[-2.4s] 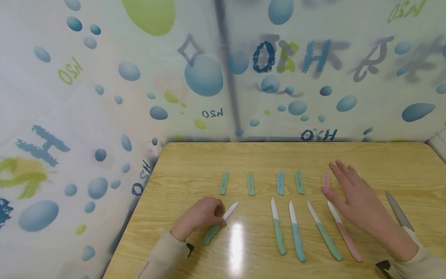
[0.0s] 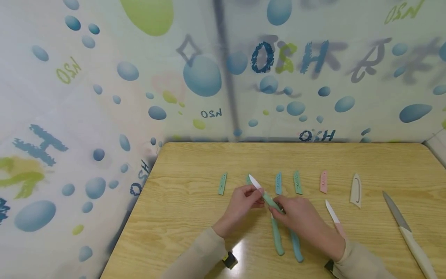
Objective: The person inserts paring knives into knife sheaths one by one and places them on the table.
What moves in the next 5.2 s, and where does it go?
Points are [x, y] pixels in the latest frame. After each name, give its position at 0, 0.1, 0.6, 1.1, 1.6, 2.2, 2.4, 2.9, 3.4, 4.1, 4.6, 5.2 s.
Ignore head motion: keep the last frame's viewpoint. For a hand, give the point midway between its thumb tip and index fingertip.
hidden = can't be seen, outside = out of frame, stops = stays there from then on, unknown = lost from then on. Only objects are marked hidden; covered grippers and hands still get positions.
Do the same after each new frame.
green paring knife: [267, 198] [266, 199] [262, 203] [267, 203] [280, 198] [292, 192] [292, 192] [287, 196] [284, 195] stops
green knife sheath: [223, 184] [223, 184] [223, 184] [224, 180] [232, 171] [238, 170] [239, 170] [244, 174] [248, 174] [251, 176] [255, 178] [258, 177]
left hand: [261, 192] [256, 192] [220, 179] [221, 180] [231, 165] [233, 162] [235, 164] [240, 167] [243, 168] [247, 169] [251, 170] [255, 170]
right hand: [268, 206] [266, 207] [263, 211] [267, 211] [279, 203] [292, 195] [287, 195] [283, 201] [281, 201] [279, 200] stops

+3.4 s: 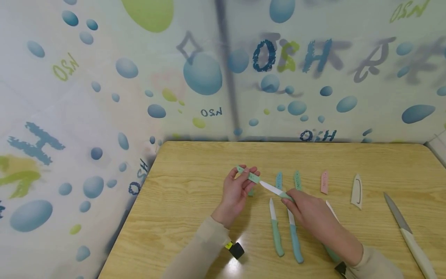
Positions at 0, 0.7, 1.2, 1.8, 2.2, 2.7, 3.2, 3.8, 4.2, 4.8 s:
green paring knife: [285, 196] [283, 197] [282, 197] [282, 196] [280, 196] [279, 196] [278, 196] [254, 197] [219, 200] [204, 203]
green knife sheath: [248, 174] [251, 177] [255, 178] [258, 178] [260, 179] [262, 181] [263, 181] [246, 179] [219, 182] [209, 187]
left hand: [243, 168] [247, 169] [252, 170] [255, 170] [257, 171] [259, 172] [261, 172] [242, 170] [216, 174] [206, 180]
right hand: [281, 202] [280, 201] [278, 202] [278, 201] [276, 201] [274, 201] [273, 201] [274, 200] [288, 198] [290, 197]

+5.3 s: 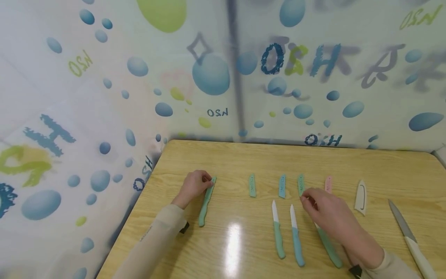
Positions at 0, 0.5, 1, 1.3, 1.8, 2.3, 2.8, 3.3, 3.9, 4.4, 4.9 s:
green paring knife: [277, 229] [277, 229] [277, 229] [277, 229] [277, 229] [277, 229] [277, 228] [276, 226] [281, 214] [290, 202] [294, 202]
green knife sheath: [252, 185] [252, 185] [254, 185] [254, 184] [256, 177] [253, 174] [247, 172] [244, 174] [243, 174] [245, 173] [249, 176]
left hand: [208, 182] [230, 172] [251, 182] [249, 182] [253, 177] [253, 167] [245, 166] [240, 168] [240, 168] [242, 168] [246, 170]
right hand: [298, 199] [302, 201] [302, 202] [301, 202] [296, 204] [278, 215] [274, 227] [273, 232] [278, 217] [284, 202] [286, 205]

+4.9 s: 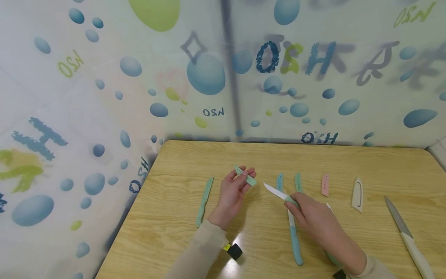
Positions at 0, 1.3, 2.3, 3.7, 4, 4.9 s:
green paring knife: [291, 201] [287, 200] [284, 201] [280, 198] [280, 198] [259, 202]
green knife sheath: [245, 177] [253, 179] [258, 183] [262, 185] [263, 187] [250, 184]
left hand: [243, 170] [248, 172] [253, 175] [259, 179] [260, 180] [246, 178]

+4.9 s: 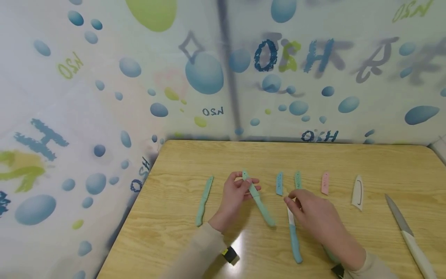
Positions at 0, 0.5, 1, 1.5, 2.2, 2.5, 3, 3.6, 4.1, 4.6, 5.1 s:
green paring knife: [258, 201] [230, 201] [222, 200] stops
green knife sheath: [249, 183] [232, 182] [228, 184] stops
blue knife sheath: [279, 184] [279, 184] [279, 184] [279, 184] [279, 184] [279, 184] [275, 179] [270, 174] [258, 171] [253, 173] [249, 173]
left hand: [246, 177] [230, 174] [225, 175] [224, 179] [257, 176] [273, 174] [272, 178] [267, 177] [258, 166] [253, 167] [249, 168]
right hand: [283, 201] [287, 202] [288, 201] [288, 200] [303, 195] [307, 196] [308, 198] [295, 210] [290, 228] [289, 234] [289, 233]

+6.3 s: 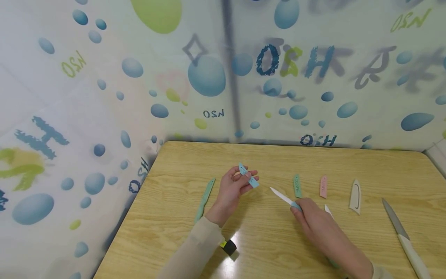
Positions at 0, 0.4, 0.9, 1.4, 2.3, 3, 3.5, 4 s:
blue paring knife: [298, 208] [294, 208] [291, 206] [290, 206] [288, 206] [286, 205] [284, 204] [282, 202]
blue knife sheath: [248, 176] [249, 178] [249, 178] [250, 179] [255, 183] [258, 184] stops
left hand: [246, 171] [245, 173] [245, 174] [246, 174] [252, 178] [254, 178] stops
right hand: [289, 210] [285, 211] [283, 210] [281, 208] [280, 208] [279, 208] [277, 206] [275, 205]

